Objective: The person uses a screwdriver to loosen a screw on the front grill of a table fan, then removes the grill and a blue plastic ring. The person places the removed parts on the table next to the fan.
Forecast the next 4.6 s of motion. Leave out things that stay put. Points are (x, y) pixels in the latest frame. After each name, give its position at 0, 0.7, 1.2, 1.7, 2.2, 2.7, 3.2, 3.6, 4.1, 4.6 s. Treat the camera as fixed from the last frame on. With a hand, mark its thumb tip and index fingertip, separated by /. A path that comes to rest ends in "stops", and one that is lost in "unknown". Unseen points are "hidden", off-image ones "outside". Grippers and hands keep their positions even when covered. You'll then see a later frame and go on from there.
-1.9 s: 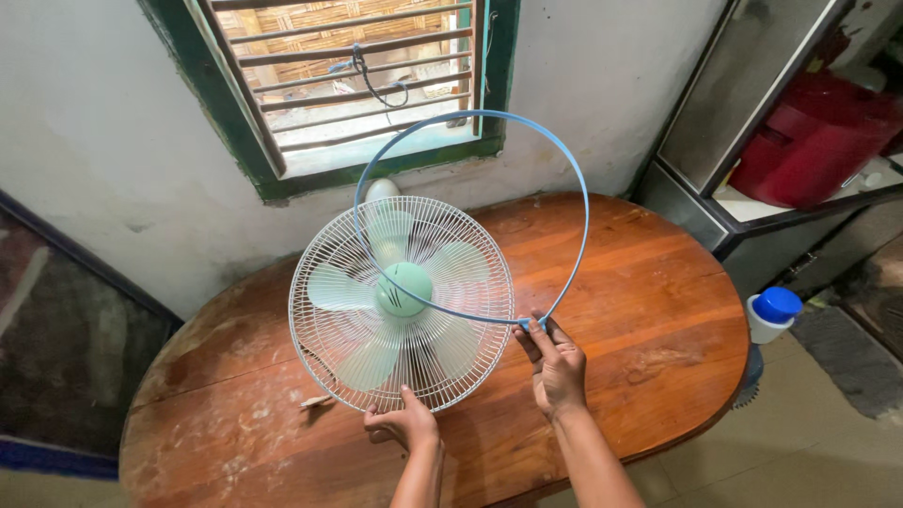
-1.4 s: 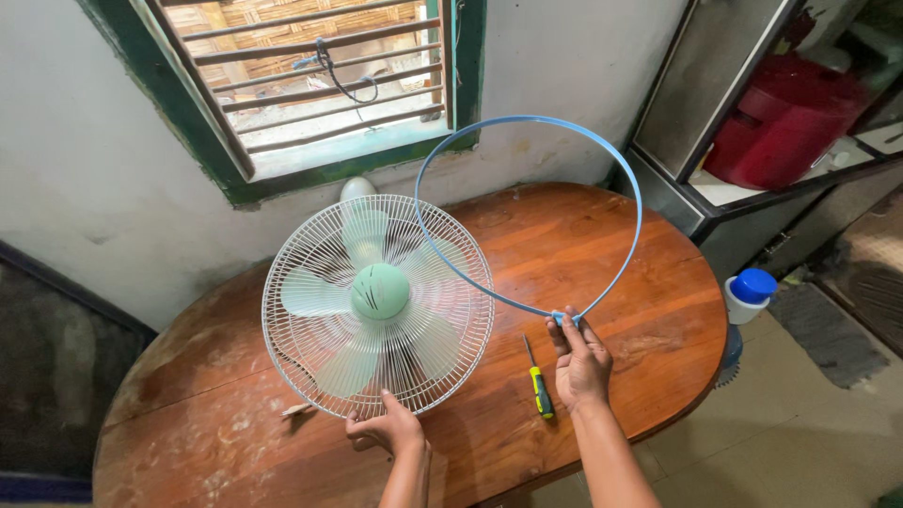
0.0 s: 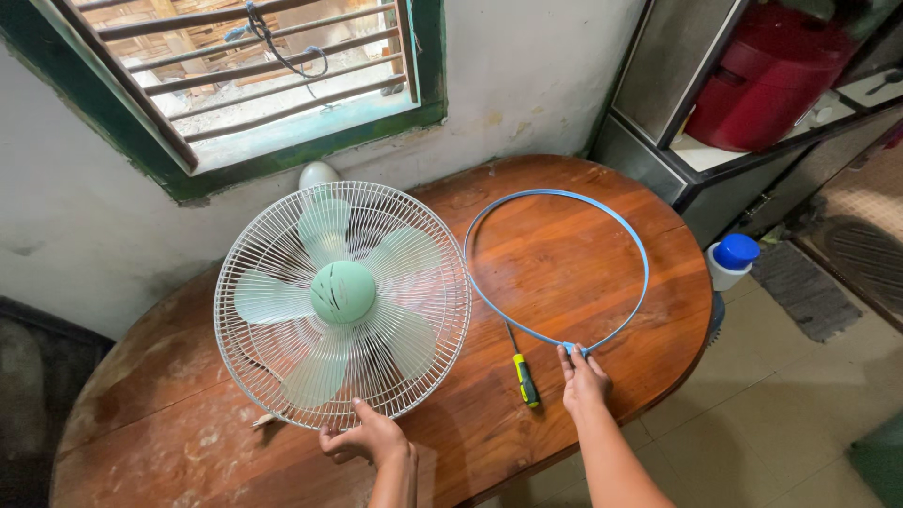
white wire front fan grill: (343, 294) (346, 292) (348, 291) (349, 291) (349, 291) (349, 291) (348, 291) (350, 291) (352, 290) (361, 282)
left hand: (356, 400)/(328, 428) (361, 398)/(332, 424) (362, 397)/(334, 425) (362, 395)/(332, 423) (361, 396)/(332, 424) (361, 397)/(333, 423) (362, 396)/(331, 424) (360, 395)/(331, 424) (363, 393)/(331, 423) (359, 391)/(345, 406)
right hand: (575, 348)/(574, 345) (568, 357)/(565, 359) (566, 357)/(565, 359) (566, 354)/(567, 360) (569, 357)/(576, 362) (574, 367)/(579, 366) (586, 374)/(595, 370) (590, 378)/(601, 374) (586, 383)/(592, 385) (538, 367)/(544, 363)

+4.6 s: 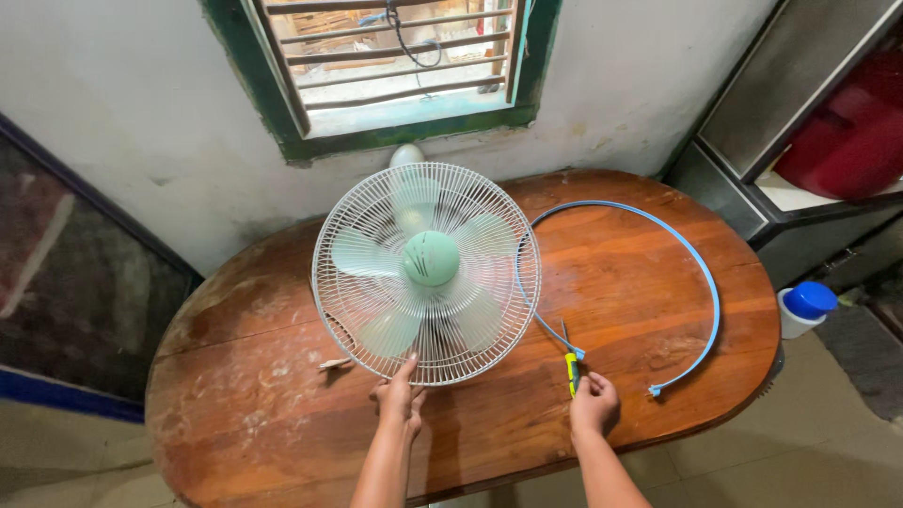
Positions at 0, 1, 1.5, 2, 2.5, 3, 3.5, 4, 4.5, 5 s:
right hand: (585, 374)/(591, 372) (434, 412)/(430, 401) (419, 423)/(415, 410) (423, 420)/(421, 410) (424, 429)/(424, 418) (468, 418)/(468, 413) (553, 380)/(555, 376) (610, 391)/(612, 385) (613, 400)/(614, 396) (608, 408)/(609, 402)

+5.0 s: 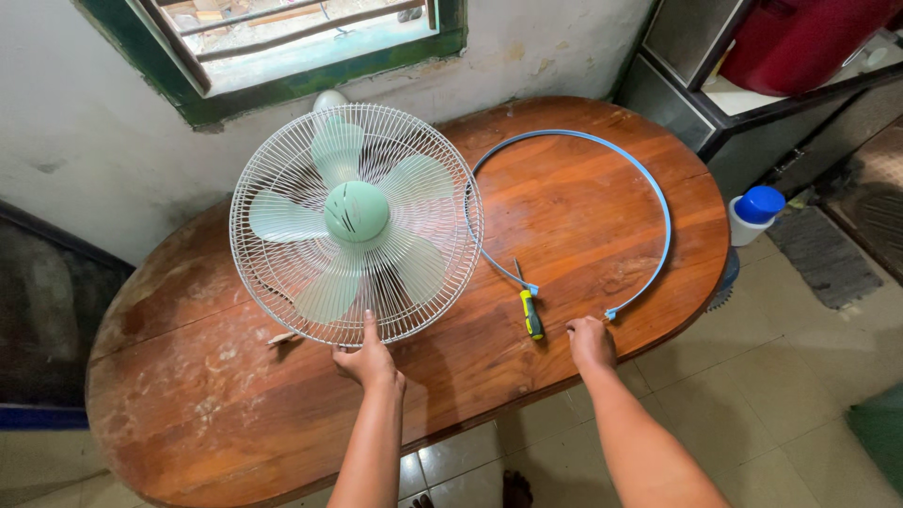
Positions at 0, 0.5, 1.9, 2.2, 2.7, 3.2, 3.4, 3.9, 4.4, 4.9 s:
left hand: (367, 312)/(347, 321) (366, 313)/(343, 326) (346, 303)/(337, 330) (342, 307)/(307, 313) (346, 308)/(300, 307) (341, 305)/(293, 301) (338, 303)/(290, 301) (316, 284)/(278, 287) (319, 279)/(270, 292) (314, 280)/(275, 283)
right hand: (568, 330)/(568, 324) (559, 315)/(567, 307) (442, 236)/(484, 209) (442, 237)/(486, 211) (445, 238)/(487, 213) (446, 226)/(491, 204) (446, 226)/(490, 205) (443, 225)/(478, 205) (441, 225)/(474, 208) (440, 225)/(471, 208)

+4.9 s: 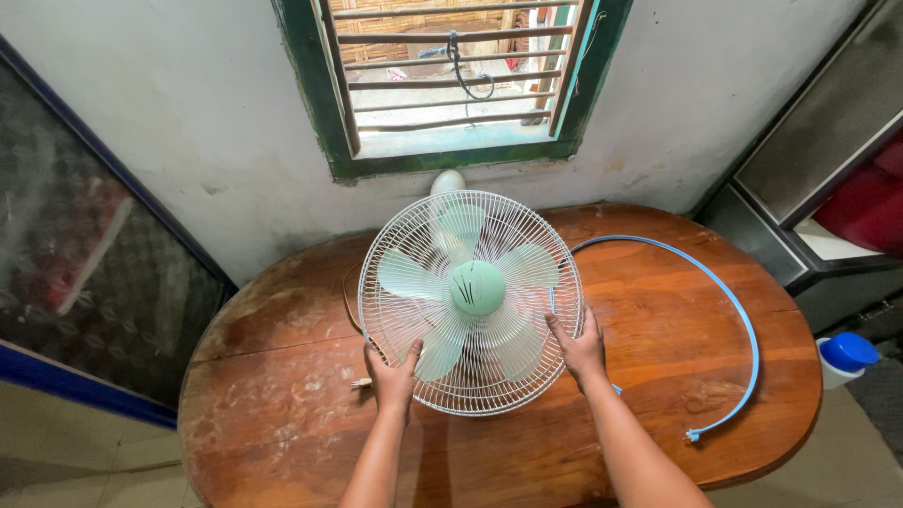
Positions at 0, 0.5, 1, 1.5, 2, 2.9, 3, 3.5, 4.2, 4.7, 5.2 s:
left hand: (419, 342)/(377, 334) (412, 333)/(364, 334) (413, 331)/(359, 328) (410, 327)/(365, 313) (412, 326)/(360, 317) (410, 321)/(358, 313) (409, 321)/(358, 309) (411, 318)/(354, 310) (407, 317)/(346, 312) (408, 318)/(373, 317) (417, 333)/(365, 328)

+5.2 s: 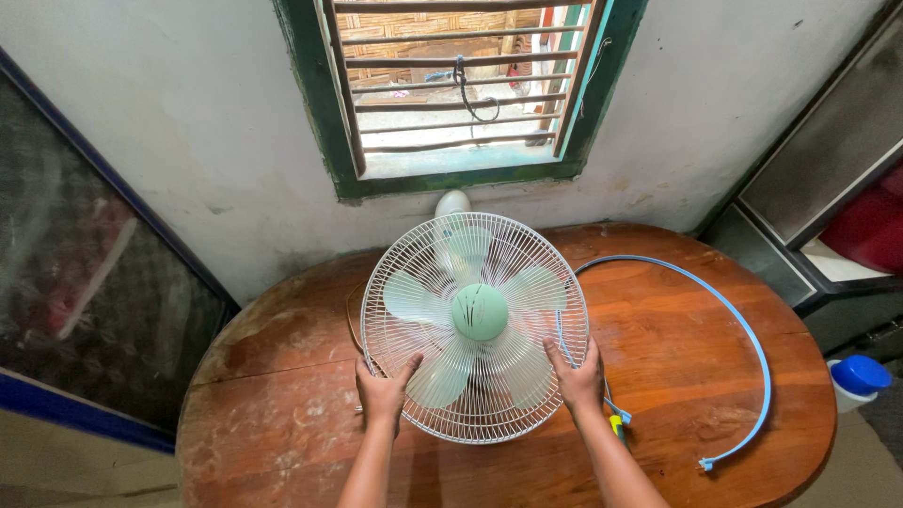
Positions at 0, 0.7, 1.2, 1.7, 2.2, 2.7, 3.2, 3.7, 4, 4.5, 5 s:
left hand: (422, 354)/(370, 348) (420, 352)/(373, 347) (419, 350)/(375, 343) (418, 350)/(372, 340) (418, 348)/(365, 339) (415, 334)/(357, 328) (417, 331)/(358, 325) (419, 333)/(359, 327) (419, 335)/(361, 328) (409, 337)/(358, 330) (416, 341)/(359, 338)
right hand: (545, 344)/(580, 334) (547, 314)/(583, 303) (547, 315)/(579, 304) (547, 320)/(580, 306) (545, 328)/(575, 317) (541, 336)/(581, 323) (542, 338)/(583, 327) (541, 336)/(569, 327) (540, 336)/(578, 322) (542, 336)/(578, 325) (543, 338)/(571, 325)

